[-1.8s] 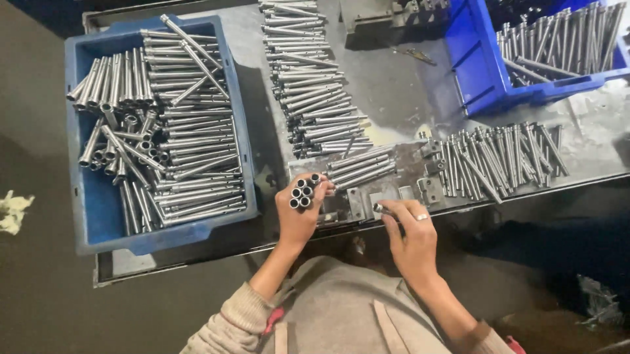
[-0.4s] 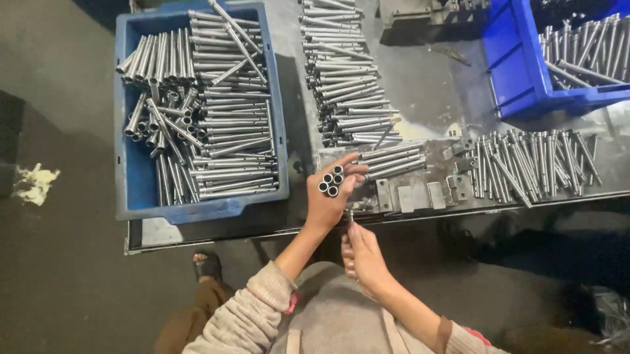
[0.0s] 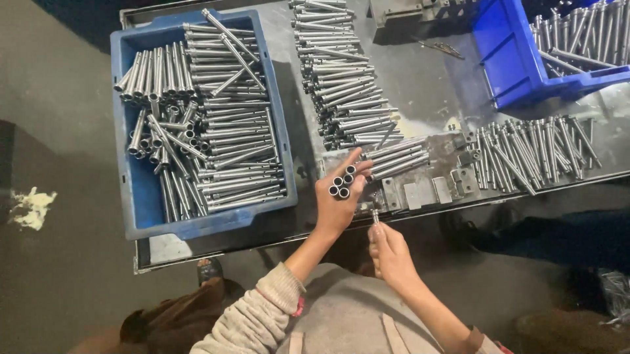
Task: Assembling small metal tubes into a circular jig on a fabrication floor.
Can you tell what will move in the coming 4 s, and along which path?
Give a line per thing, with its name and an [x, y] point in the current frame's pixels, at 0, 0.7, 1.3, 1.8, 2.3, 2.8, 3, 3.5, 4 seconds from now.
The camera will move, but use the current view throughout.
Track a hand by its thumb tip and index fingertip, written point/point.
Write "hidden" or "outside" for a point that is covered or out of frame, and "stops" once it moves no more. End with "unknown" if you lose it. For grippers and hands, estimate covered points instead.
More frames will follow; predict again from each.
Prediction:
steel tube: [378, 234] [419, 212] [432, 187] hidden hidden hidden hidden hidden hidden
steel tube: hidden hidden hidden hidden [402, 178] [363, 237] [367, 244] [442, 194] [478, 181]
left hand: [362, 175]/[359, 150] [369, 168]/[370, 154] [362, 165]/[363, 155] [365, 172]/[365, 159] [374, 177]/[377, 166] [369, 175]/[374, 172] [369, 175]/[369, 161] [370, 173]/[373, 164] [363, 170]/[362, 155]
right hand: [376, 222]/[375, 243] [423, 216]/[413, 206] [407, 194]/[410, 193] [540, 139]/[581, 119] [391, 179]/[384, 186] [360, 223]/[353, 238] [362, 220]/[357, 239] [421, 193]/[421, 187] [467, 188]/[464, 183]

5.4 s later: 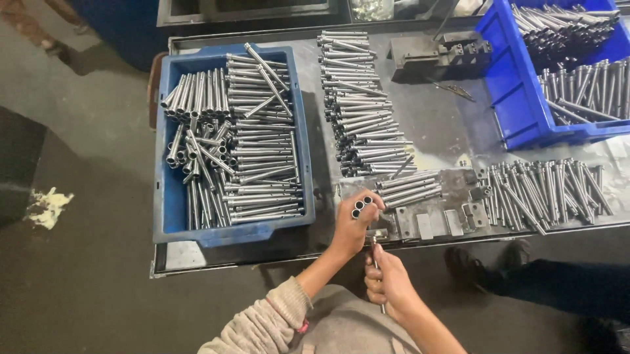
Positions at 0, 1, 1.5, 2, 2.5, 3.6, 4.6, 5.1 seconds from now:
small bunch of steel tubes: [361, 206] [374, 204] [386, 201] [367, 208] [365, 201] [377, 203] hidden hidden
steel tube: [378, 272] [440, 223] hidden hidden hidden hidden hidden hidden
steel tube: hidden hidden hidden hidden hidden hidden [360, 280] [438, 224]
left hand: [377, 202]/[383, 211] [370, 204]/[389, 195] [379, 212]/[389, 179] [370, 197]/[389, 199] [365, 197]/[388, 192] [373, 201]/[389, 179] [356, 197]/[384, 186] [368, 195]/[394, 193]
right hand: [377, 242]/[370, 263] [415, 229]/[417, 227] [518, 188]/[550, 164] [372, 243]/[366, 264] [362, 254]/[367, 277] [524, 190]/[564, 167] [359, 283]/[367, 299] [415, 230]/[415, 226]

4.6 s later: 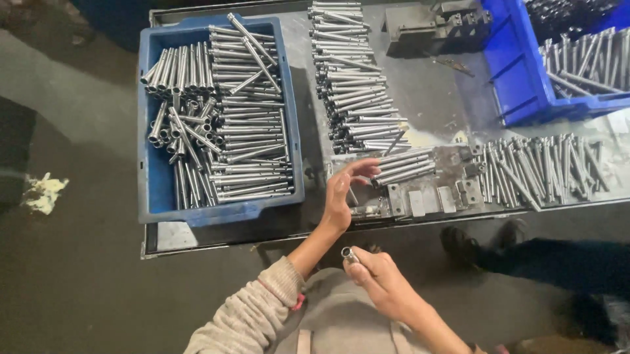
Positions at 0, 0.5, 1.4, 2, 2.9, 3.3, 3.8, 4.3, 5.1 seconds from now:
large bunch of steel tubes: hidden hidden hidden hidden hidden hidden hidden [241, 168] [290, 125]
steel tube: [351, 259] [433, 202] hidden hidden hidden hidden hidden hidden hidden
steel tube: hidden hidden [377, 198] [363, 240] [379, 245] hidden hidden hidden hidden
left hand: [347, 174]/[377, 163] [360, 173]/[387, 171] [392, 198]/[382, 157] [349, 174]/[376, 170] [337, 169]/[370, 169] [344, 168]/[369, 168] [312, 183]/[336, 193] [296, 221]/[324, 231] [292, 217]/[249, 176]
right hand: [351, 262]/[359, 278] [410, 209]/[410, 205] [362, 196]/[352, 197] [362, 223]/[361, 248] [383, 235]/[379, 249] [337, 96]/[333, 68] [253, 197]/[230, 122] [244, 190]/[234, 146] [271, 161]/[269, 125]

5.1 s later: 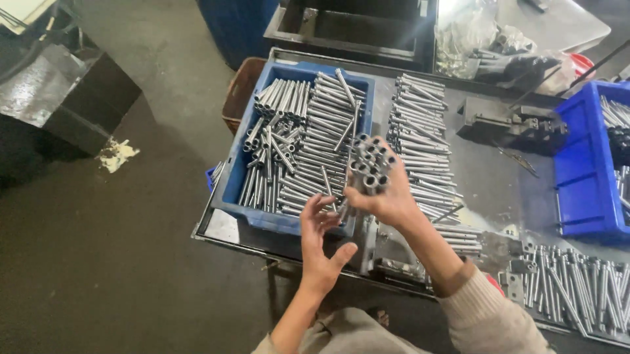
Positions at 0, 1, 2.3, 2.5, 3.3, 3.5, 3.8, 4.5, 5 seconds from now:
large bunch of steel tubes: [371, 167] [419, 230] [400, 230] [404, 228] [412, 232] [410, 236] [413, 233] [402, 229] [403, 230]
steel tube: hidden hidden [398, 301] [397, 301] [471, 279] [470, 311] hidden hidden hidden
steel tube: hidden hidden hidden hidden hidden hidden hidden [394, 289] [394, 304]
left hand: [351, 243]/[321, 197] [435, 247]/[437, 209] [423, 248]/[415, 228] [427, 248]/[420, 227] [435, 241]/[422, 226] [435, 241]/[422, 229] [436, 240]/[426, 226] [424, 237]/[419, 228] [423, 243]/[418, 229]
right hand: [346, 191]/[354, 162] [425, 255]/[428, 238] [401, 277]/[393, 293] [399, 275]/[393, 293] [445, 276]/[447, 275] [467, 303]/[467, 300] [574, 265]/[620, 262] [401, 273]/[382, 291] [401, 271]/[386, 285]

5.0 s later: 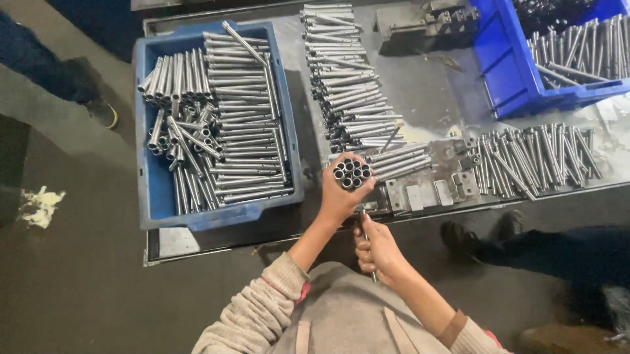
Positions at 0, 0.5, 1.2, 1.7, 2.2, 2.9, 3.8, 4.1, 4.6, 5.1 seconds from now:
steel tube: [369, 246] [385, 240] [512, 170] hidden hidden hidden hidden hidden hidden hidden
steel tube: hidden hidden hidden [392, 172] [362, 230] [423, 205] [552, 148] [596, 128] stops
steel tube: hidden hidden hidden hidden hidden hidden hidden [380, 174] [363, 240] [364, 243]
right hand: [366, 213]/[356, 231] [390, 235]/[380, 226] [500, 168]/[498, 163] [378, 179]/[372, 179] [362, 224]/[361, 245] [418, 212]/[411, 203] [508, 143]/[554, 119] [378, 175]/[376, 177] [361, 220]/[356, 241] [360, 217]/[362, 240]

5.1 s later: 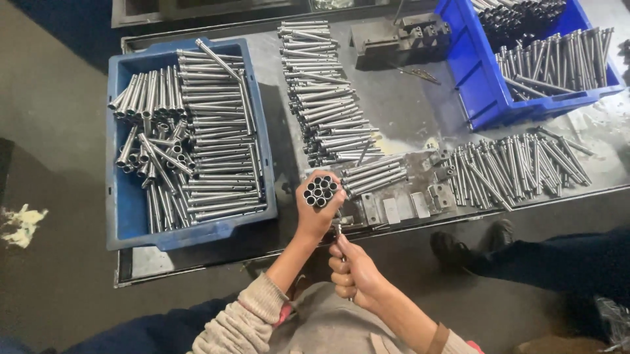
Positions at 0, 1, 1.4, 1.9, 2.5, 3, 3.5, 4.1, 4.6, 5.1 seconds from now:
large bunch of steel tubes: [320, 192] [326, 191] [319, 192] [337, 198] [322, 192] [322, 191] [331, 198] [321, 195] [337, 199] [320, 192]
steel tube: [345, 260] [412, 216] [490, 189] hidden hidden hidden hidden hidden hidden hidden
steel tube: hidden hidden hidden [359, 197] [340, 254] [344, 259] [382, 230] [445, 221] hidden hidden
steel tube: hidden hidden hidden hidden hidden hidden hidden hidden [356, 196] [346, 257]
left hand: [343, 189]/[339, 186] [350, 189]/[344, 182] [345, 184]/[339, 183] [365, 200]/[355, 187] [345, 190]/[339, 186] [347, 189]/[340, 184] [355, 192]/[345, 189] [346, 184]/[341, 185] [361, 197]/[356, 184] [342, 186]/[340, 180]
right hand: [340, 232]/[343, 256] [387, 225]/[389, 222] [476, 182]/[471, 181] [354, 201]/[347, 191] [338, 233]/[331, 248] [341, 233]/[335, 251] [384, 235]/[376, 222] [422, 225]/[423, 220] [352, 205]/[348, 194] [340, 232]/[332, 249]

